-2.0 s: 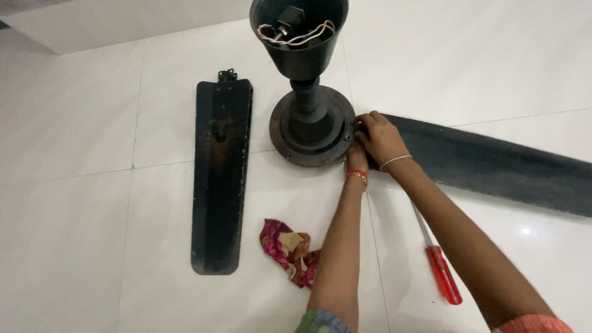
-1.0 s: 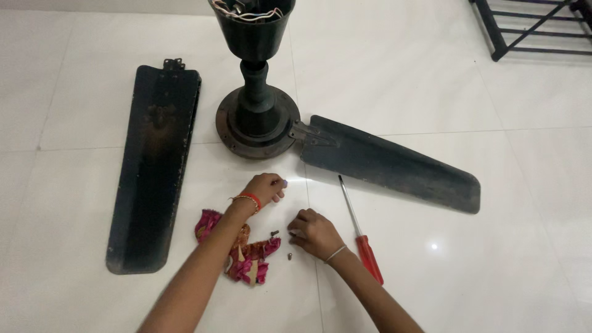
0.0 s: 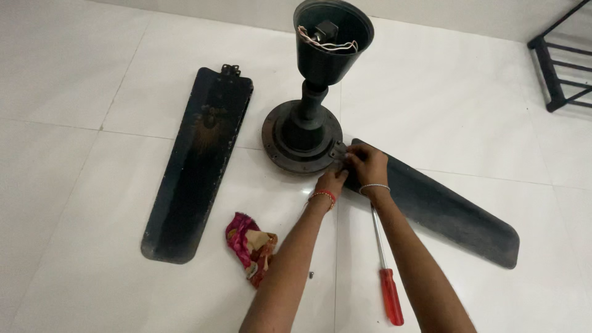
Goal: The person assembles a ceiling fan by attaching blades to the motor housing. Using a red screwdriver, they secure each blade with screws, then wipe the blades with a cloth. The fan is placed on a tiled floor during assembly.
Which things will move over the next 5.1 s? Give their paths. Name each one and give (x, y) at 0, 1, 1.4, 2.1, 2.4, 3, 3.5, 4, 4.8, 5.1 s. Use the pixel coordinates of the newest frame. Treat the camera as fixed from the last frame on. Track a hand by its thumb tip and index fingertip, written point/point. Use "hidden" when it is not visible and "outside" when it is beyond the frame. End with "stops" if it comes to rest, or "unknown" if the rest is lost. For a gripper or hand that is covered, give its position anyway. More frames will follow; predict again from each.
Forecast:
red-handled screwdriver: (387, 274) (387, 274) (387, 274) (387, 274) (387, 274) (387, 274) (387, 274) (372, 248) (396, 207) (406, 169)
left hand: (347, 171)/(342, 170) (344, 168)/(349, 167) (342, 171)/(343, 167) (340, 175)/(346, 172) (341, 177)/(346, 173) (345, 167)/(348, 161) (353, 189)/(342, 201) (344, 215)/(358, 200) (329, 185)/(330, 172) (321, 186)/(326, 168)
right hand: (348, 154)/(349, 149) (334, 158)/(333, 151) (330, 156)/(336, 149) (337, 160)/(339, 153) (329, 157)/(339, 157) (331, 157)/(343, 157) (402, 222)/(417, 216) (374, 243)/(368, 225) (419, 169)/(435, 147) (420, 131)/(437, 121)

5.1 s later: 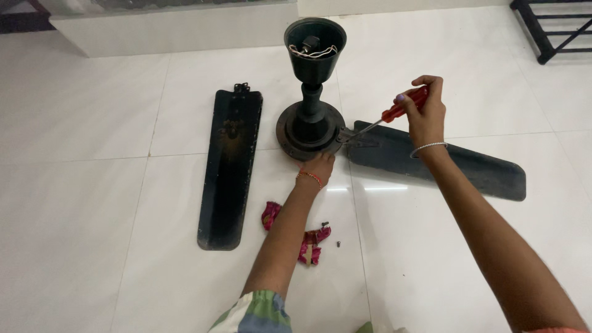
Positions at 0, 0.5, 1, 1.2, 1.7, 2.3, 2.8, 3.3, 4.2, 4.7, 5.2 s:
black fan blade: (442, 164) (440, 157) (441, 164) (450, 165) (443, 168) (457, 165) (445, 169) stops
red-handled screwdriver: (388, 116) (380, 100) (379, 101) (375, 102) (363, 93) (365, 92) (367, 106) stops
left hand: (329, 168)/(331, 152) (348, 149)/(351, 155) (346, 150)/(354, 158) (346, 150)/(354, 158) (347, 150)/(352, 157) stops
right hand: (402, 95)/(415, 84) (391, 85)/(406, 78) (387, 90)/(400, 82) (381, 93)/(394, 82) (368, 87)/(359, 49) (378, 72)/(377, 35) (376, 92)/(377, 73) (379, 82)/(377, 52) (375, 87)/(382, 44) (370, 90)/(373, 68) (366, 90)/(363, 67)

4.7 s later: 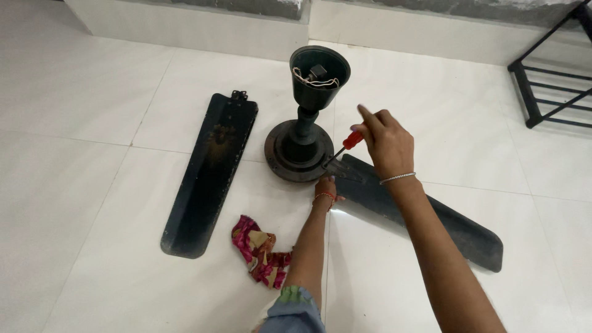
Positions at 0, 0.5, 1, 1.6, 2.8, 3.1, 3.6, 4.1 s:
black fan blade: (416, 211) (416, 214) (417, 213) (418, 213) (416, 211) (418, 213) (398, 224) (398, 224)
red-handled screwdriver: (350, 142) (348, 144) (345, 142) (344, 144) (352, 145) (346, 142) (374, 143) (360, 140)
left hand: (331, 175)/(332, 182) (332, 176)/(332, 183) (332, 175)/(333, 182) (331, 176)/(331, 183) (330, 176)/(334, 183) (332, 176)/(335, 184) (319, 182)/(324, 169) (298, 195)/(312, 179)
right hand: (356, 127)/(362, 108) (353, 127)/(352, 105) (357, 125)/(353, 101) (355, 130)/(349, 104) (367, 137)/(372, 112) (354, 131)/(368, 118) (398, 130)/(408, 119) (375, 126)/(388, 119)

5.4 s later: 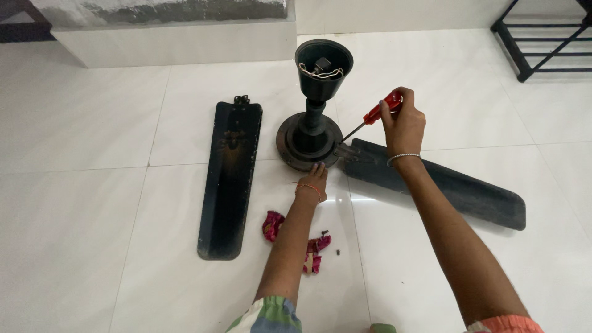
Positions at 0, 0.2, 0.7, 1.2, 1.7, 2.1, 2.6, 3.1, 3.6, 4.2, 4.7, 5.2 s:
red-handled screwdriver: (370, 117) (369, 117) (368, 118) (357, 117) (359, 116) (353, 116) (350, 112) (364, 116) (359, 115) (353, 111) (356, 109) (354, 115)
left hand: (319, 188)/(325, 168) (318, 188)/(324, 168) (320, 188)/(325, 168) (318, 191)/(324, 169) (306, 194)/(312, 171) (294, 167)/(296, 150) (298, 183)/(309, 160) (295, 183)/(308, 161) (295, 185)/(308, 162) (295, 184)/(309, 160) (296, 183)/(309, 160) (309, 177)/(313, 163)
right hand: (383, 102)/(397, 92) (382, 103)/(395, 94) (380, 103)/(393, 93) (365, 100)/(369, 80) (369, 98)/(368, 81) (367, 104)/(359, 80) (359, 90)/(359, 69) (376, 99)/(377, 84) (366, 95)/(364, 73) (363, 98)/(357, 70) (365, 89)/(365, 67) (360, 101)/(360, 84)

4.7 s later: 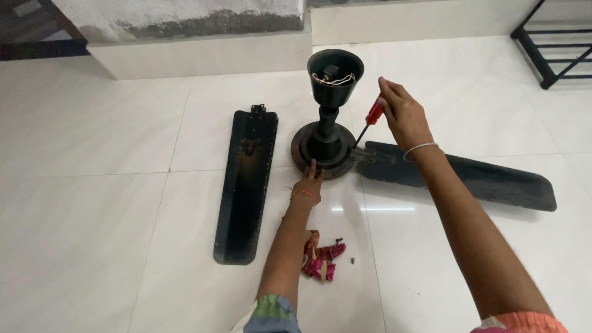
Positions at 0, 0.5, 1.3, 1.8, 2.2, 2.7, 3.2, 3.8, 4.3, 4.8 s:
left hand: (311, 192)/(324, 170) (324, 187)/(328, 173) (326, 191)/(340, 172) stops
right hand: (380, 99)/(380, 77) (376, 110)/(375, 94) (389, 102)/(388, 77) (383, 108)/(385, 92) (384, 106)/(389, 83) (380, 113)/(378, 97) (378, 103)/(378, 83) (381, 110)/(377, 84) (379, 115)/(381, 99) (375, 107)/(378, 85)

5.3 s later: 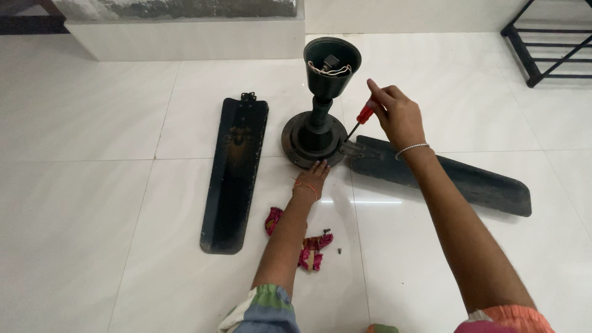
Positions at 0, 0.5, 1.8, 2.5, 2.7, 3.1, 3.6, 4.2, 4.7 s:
black fan blade: (441, 176) (441, 176) (441, 176) (441, 176) (441, 176) (441, 176) (406, 116) (406, 118) (393, 107)
red-handled screwdriver: (363, 117) (365, 117) (368, 172) (358, 205) (353, 211) (365, 211) stops
left hand: (313, 185)/(328, 166) (314, 185)/(328, 166) (299, 187)/(303, 180) (292, 208)/(293, 197) (297, 198)/(293, 179) (299, 190)/(296, 164) (304, 195)/(312, 171) (303, 186)/(309, 169) (297, 192)/(307, 173)
right hand: (371, 104)/(368, 82) (377, 103)/(371, 79) (414, 165)/(409, 157) (391, 217)/(388, 211) (377, 212)/(380, 203) (332, 174)/(333, 174) (341, 170)/(342, 165) (333, 172)/(332, 171) (328, 175)/(324, 175)

